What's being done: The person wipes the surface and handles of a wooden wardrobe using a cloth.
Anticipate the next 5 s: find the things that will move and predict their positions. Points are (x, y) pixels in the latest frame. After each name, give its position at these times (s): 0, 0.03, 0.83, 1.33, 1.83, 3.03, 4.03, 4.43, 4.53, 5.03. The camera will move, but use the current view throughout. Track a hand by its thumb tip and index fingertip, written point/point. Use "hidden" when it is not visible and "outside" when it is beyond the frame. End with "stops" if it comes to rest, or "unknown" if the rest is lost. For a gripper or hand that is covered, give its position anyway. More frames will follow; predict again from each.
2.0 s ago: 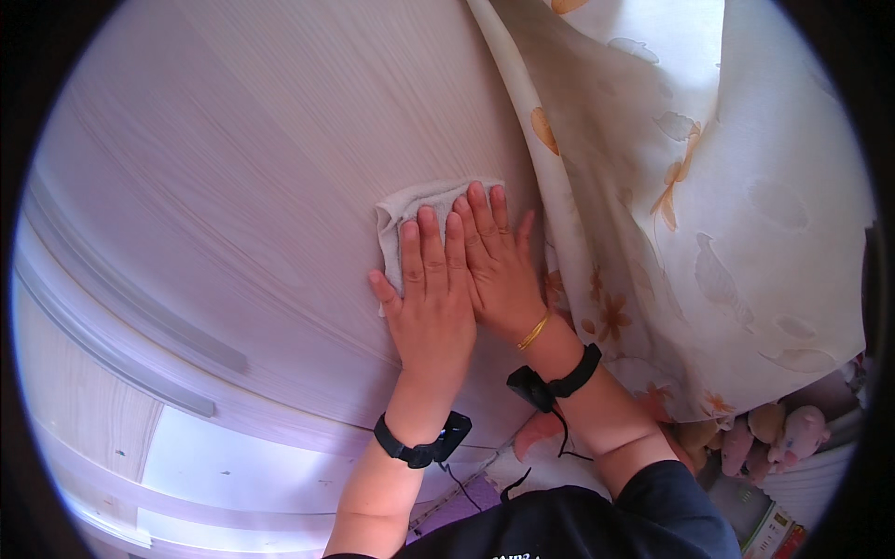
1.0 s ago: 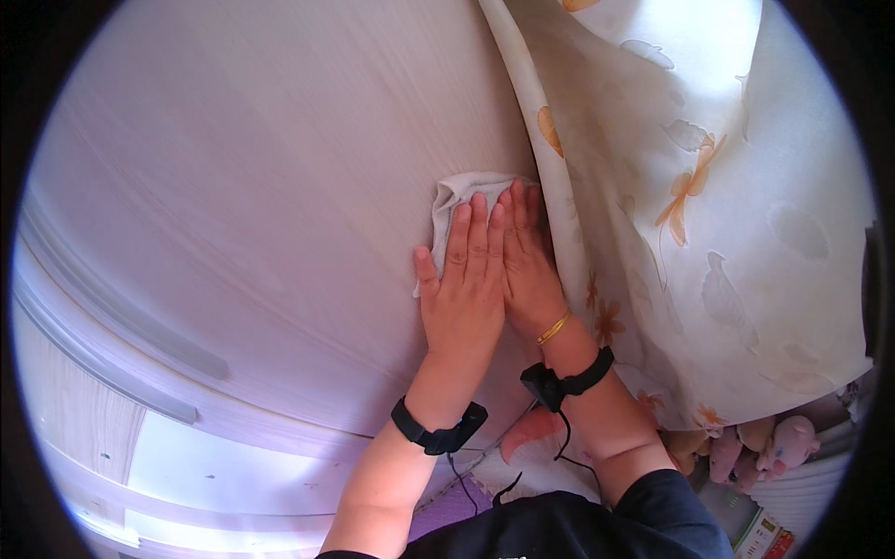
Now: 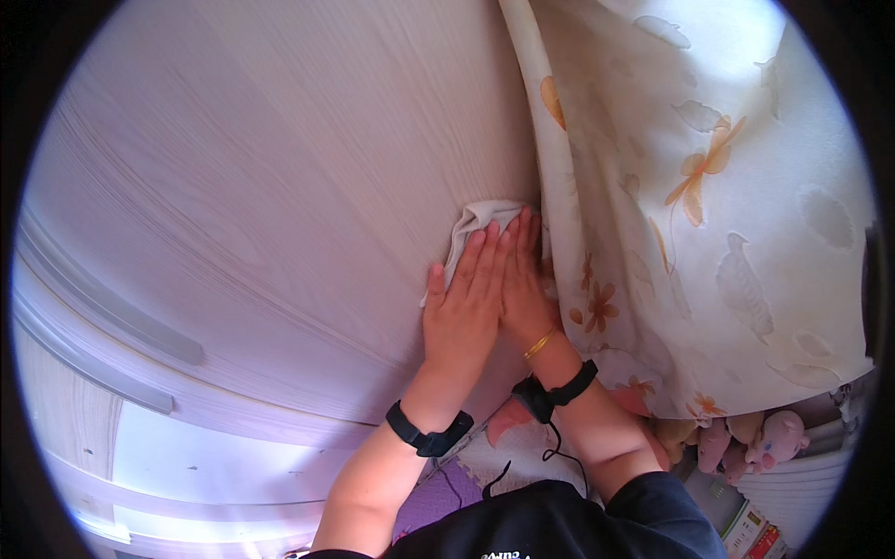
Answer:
folded white cloth: (475, 240) (476, 245) (480, 274) (476, 290) (458, 288) (407, 256) (403, 283) (394, 296) (388, 297) (374, 316)
left hand: (486, 284)/(499, 237) (485, 289)/(498, 243) (482, 317)/(494, 276) (476, 331)/(489, 290) (458, 331)/(470, 289) (423, 312)/(421, 262) (416, 334)/(408, 289) (407, 334)/(397, 288) (404, 340)/(396, 296) (390, 352)/(380, 313)
right hand: (490, 268)/(510, 223) (489, 271)/(510, 227) (487, 297)/(504, 260) (480, 313)/(501, 273) (463, 313)/(482, 268) (426, 292)/(438, 231) (417, 306)/(429, 249) (410, 307)/(418, 251) (409, 314)/(415, 262) (394, 327)/(391, 277)

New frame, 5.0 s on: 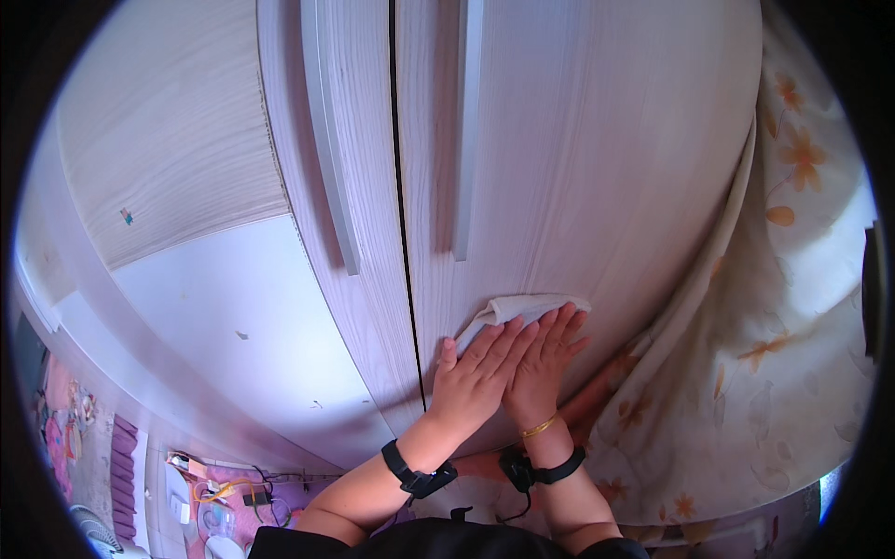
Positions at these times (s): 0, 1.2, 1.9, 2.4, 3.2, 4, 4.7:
folded white cloth: (517, 321) (495, 303) (467, 306) (444, 304) (411, 331) (362, 307) (312, 338)
left hand: (507, 355)/(532, 322) (487, 347)/(507, 311) (456, 345)/(471, 306) (436, 344)/(446, 305) (410, 369)/(408, 335) (373, 344)/(352, 302) (323, 364)/(309, 328)
right hand: (519, 339)/(557, 303) (498, 332)/(533, 289) (471, 327)/(497, 282) (447, 329)/(470, 280) (412, 359)/(419, 316) (378, 339)/(373, 289) (330, 354)/(324, 309)

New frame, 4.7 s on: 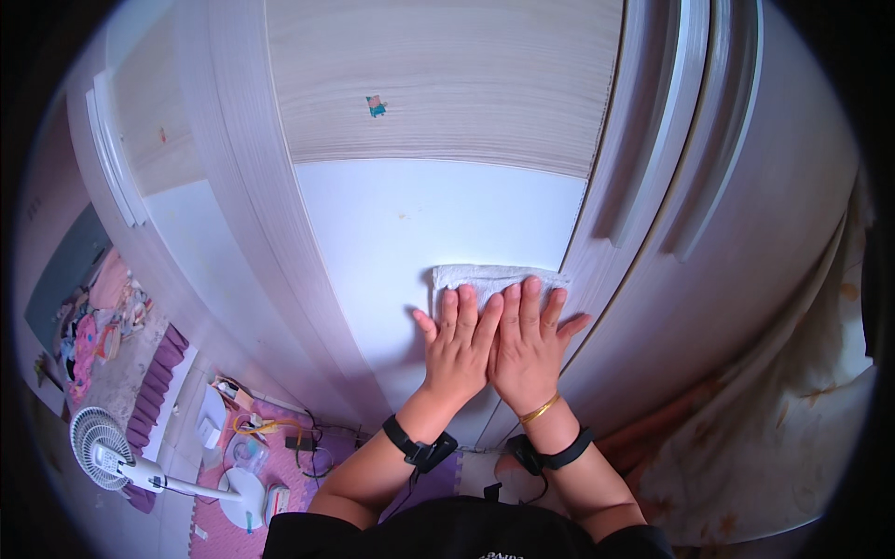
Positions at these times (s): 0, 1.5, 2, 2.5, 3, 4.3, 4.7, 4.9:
folded white cloth: (495, 296) (433, 242) (415, 252) (394, 255) (370, 260) (339, 269) (346, 299) (338, 276)
left hand: (491, 324)/(498, 286) (428, 285)/(422, 235) (414, 298)/(404, 251) (402, 302)/(387, 257) (385, 302)/(362, 263) (366, 301)/(323, 266) (368, 326)/(333, 294) (367, 306)/(322, 273)
right hand: (507, 316)/(521, 272) (441, 274)/(443, 220) (424, 288)/(422, 239) (407, 292)/(404, 245) (386, 295)/(380, 252) (347, 294)/(332, 256) (359, 328)/(342, 295) (352, 306)/(332, 267)

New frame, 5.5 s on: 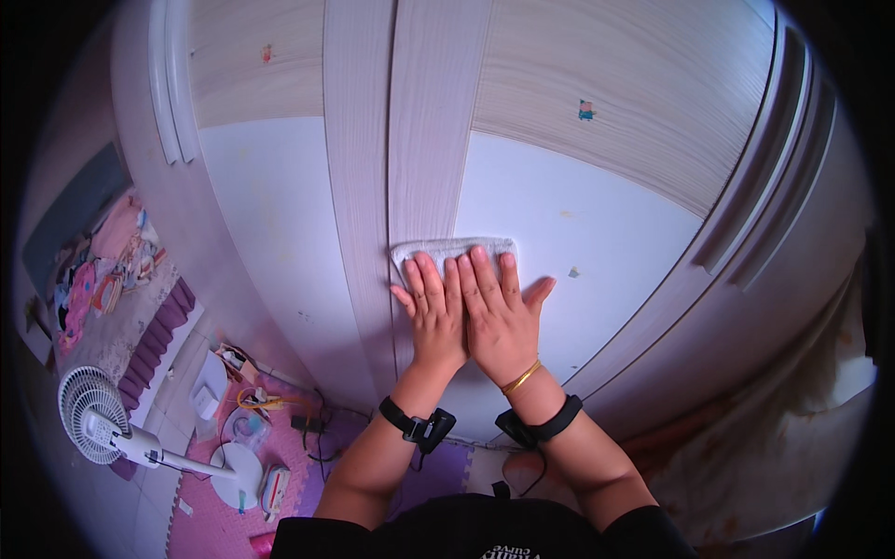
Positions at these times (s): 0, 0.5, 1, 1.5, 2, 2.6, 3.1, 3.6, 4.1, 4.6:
folded white cloth: (456, 268) (481, 268) (508, 264) (518, 297) (533, 310) (563, 306) (565, 317) (584, 328) (604, 328) (615, 323)
right hand: (476, 299)/(464, 258) (502, 300)/(492, 259) (523, 302)/(519, 260) (532, 330)/(530, 293) (545, 339)/(547, 305) (572, 339)/(577, 302) (574, 347)/(582, 313) (588, 348)/(598, 316) (603, 348)/(617, 316) (614, 352)/(632, 320)

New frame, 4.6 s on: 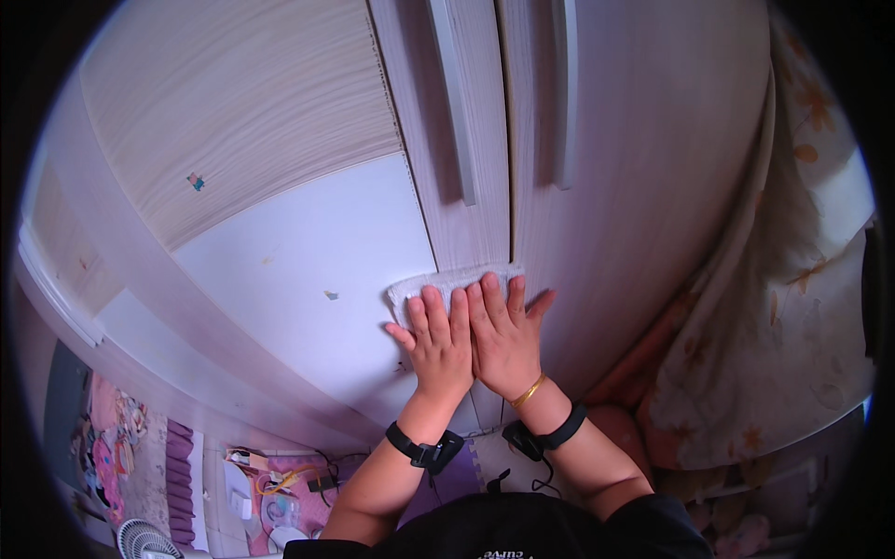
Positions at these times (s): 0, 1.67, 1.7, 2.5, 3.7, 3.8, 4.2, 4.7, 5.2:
folded white cloth: (456, 298) (525, 282) (526, 284) (548, 300) (583, 295) (588, 285) (594, 300) (603, 294) (615, 287)
left hand: (462, 321)/(452, 286) (523, 308)/(533, 274) (523, 310)/(534, 277) (543, 321)/(560, 293) (574, 315)/(595, 288) (581, 309)/(601, 281) (585, 316)/(609, 292) (597, 310)/(620, 284) unknown
right hand: (475, 326)/(469, 287) (528, 309)/(543, 268) (529, 312)/(544, 272) (543, 324)/(567, 289) unknown

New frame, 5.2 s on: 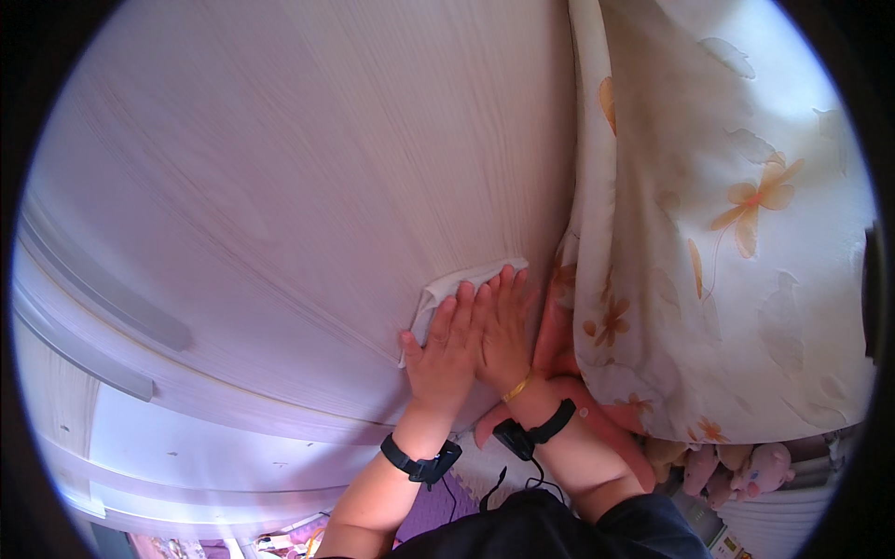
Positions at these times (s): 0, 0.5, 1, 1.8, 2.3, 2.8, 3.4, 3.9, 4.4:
folded white cloth: (463, 296) (478, 285) (492, 275) (507, 285) (509, 277) (509, 276) (483, 284) (449, 303) (433, 331)
right hand: (461, 323)/(482, 275) (479, 309)/(507, 261) (493, 302)/(521, 255) (503, 306)/(533, 259) unknown

